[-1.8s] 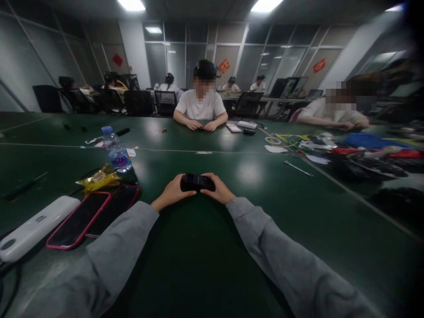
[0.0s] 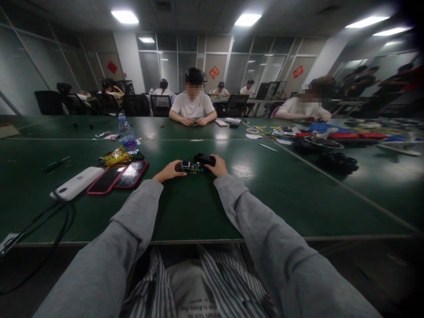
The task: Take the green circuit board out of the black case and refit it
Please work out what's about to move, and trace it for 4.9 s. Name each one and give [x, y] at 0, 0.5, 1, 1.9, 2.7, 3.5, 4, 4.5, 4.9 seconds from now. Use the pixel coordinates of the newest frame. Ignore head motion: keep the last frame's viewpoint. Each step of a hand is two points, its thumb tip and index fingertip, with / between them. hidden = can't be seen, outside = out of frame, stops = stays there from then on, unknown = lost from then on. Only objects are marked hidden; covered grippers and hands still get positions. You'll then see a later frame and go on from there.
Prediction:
black plastic case cover: [205, 159] [204, 159] [199, 156] [193, 164] [191, 168] [190, 165] [192, 165] [196, 162] [207, 155]
right hand: [206, 165]/[210, 155] [206, 166]/[209, 155] [200, 162]/[203, 152] [196, 171]/[196, 161] [198, 169]/[198, 160] [198, 163]/[199, 162] [195, 172]/[197, 160] [197, 168]/[200, 159] [206, 158]/[212, 153]

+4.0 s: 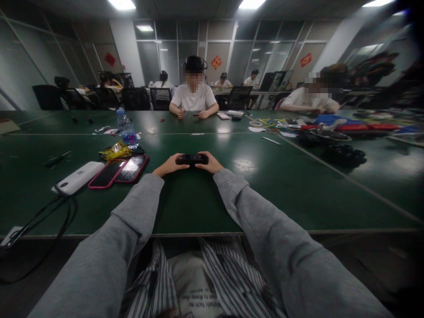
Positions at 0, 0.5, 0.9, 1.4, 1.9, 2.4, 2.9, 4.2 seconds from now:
black plastic case cover: [193, 159] [197, 156] [208, 148] [207, 153] [204, 154] [205, 153] [205, 146] [193, 160]
right hand: [196, 166]/[198, 154] [198, 162]/[201, 153] [207, 152]/[214, 147] [207, 156]/[214, 146] [207, 161]/[209, 150] [207, 159]/[210, 149] [206, 152]/[210, 143] [198, 168]/[198, 155]

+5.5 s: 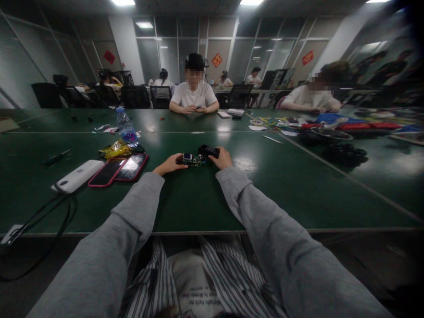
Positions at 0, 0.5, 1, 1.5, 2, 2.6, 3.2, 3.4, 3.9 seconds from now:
black plastic case cover: [209, 151] [209, 151] [209, 151] [202, 148] [195, 158] stops
left hand: [187, 167]/[188, 157] [186, 167]/[188, 157] [186, 167]/[187, 157] [186, 167]/[187, 157] [187, 168]/[186, 155] [190, 167]/[188, 157] [187, 154]/[188, 160] stops
right hand: [210, 157]/[215, 149] [210, 157]/[216, 149] [210, 157]/[215, 149] [203, 153]/[207, 144] [198, 164]/[199, 155] [196, 168]/[198, 155] [195, 166]/[197, 156] [196, 161]/[197, 156] [197, 162]/[197, 157]

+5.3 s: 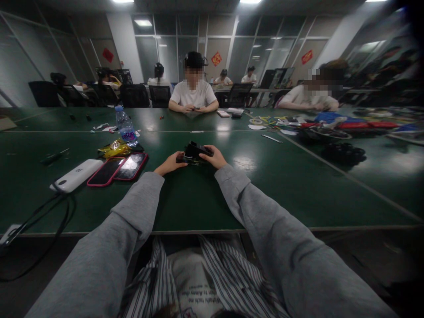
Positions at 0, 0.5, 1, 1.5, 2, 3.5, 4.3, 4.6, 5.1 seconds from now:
black plastic case cover: [198, 150] [212, 150] [211, 149] [211, 150] [201, 147] [193, 159] [192, 156] [193, 157] [200, 148]
right hand: [199, 154]/[202, 147] [211, 154]/[218, 148] [210, 154]/[218, 145] [210, 154]/[217, 146] [201, 152]/[205, 142] [197, 168]/[197, 153] [198, 158]/[196, 153] [197, 165]/[197, 152] [201, 152]/[204, 145]

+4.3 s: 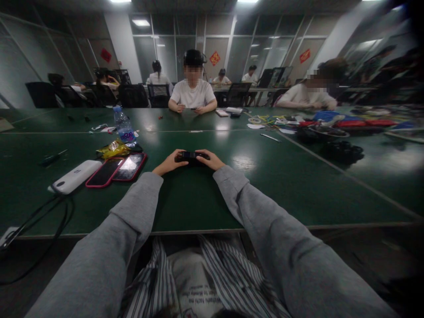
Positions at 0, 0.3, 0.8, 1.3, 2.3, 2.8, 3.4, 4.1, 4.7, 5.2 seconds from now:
black plastic case cover: [191, 155] [192, 157] [199, 148] [211, 150] [211, 150] [208, 135] [196, 139] [195, 144] [194, 146] [204, 135]
green circuit board with small screen: hidden hidden [191, 158] [191, 159] [192, 157] [192, 146] hidden hidden hidden [193, 147]
left hand: [187, 164]/[186, 152] [188, 165]/[186, 153] [187, 167]/[186, 154] [187, 166]/[186, 155] [187, 163]/[187, 154] [188, 152]/[189, 145] stops
right hand: [197, 158]/[195, 152] [196, 164]/[196, 152] [200, 152]/[203, 145] [211, 155]/[216, 146] [212, 154]/[214, 145] [209, 139]/[213, 131] [198, 145]/[199, 134] [197, 148]/[198, 137] [198, 152]/[196, 140] [204, 141]/[209, 132]

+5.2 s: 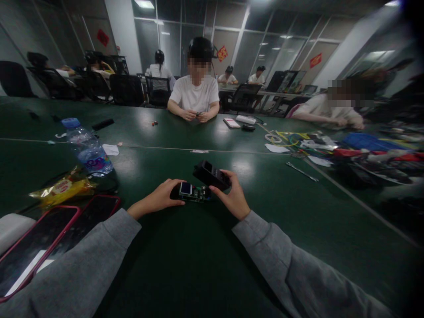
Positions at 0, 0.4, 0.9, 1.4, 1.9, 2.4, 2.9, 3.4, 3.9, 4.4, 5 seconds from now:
black plastic case cover: [212, 176] [224, 176] [223, 177] [214, 180] [199, 188] [199, 191] [195, 193] [197, 190] [196, 190] [197, 191] [216, 175]
right hand: [212, 187]/[221, 171] [222, 184]/[232, 174] [222, 183]/[229, 173] [216, 189]/[221, 173] [202, 200]/[203, 179] [202, 203]/[204, 184] [200, 206]/[200, 187] [203, 198]/[204, 181] [202, 200]/[201, 184] [203, 201]/[202, 183] [218, 183]/[225, 170]

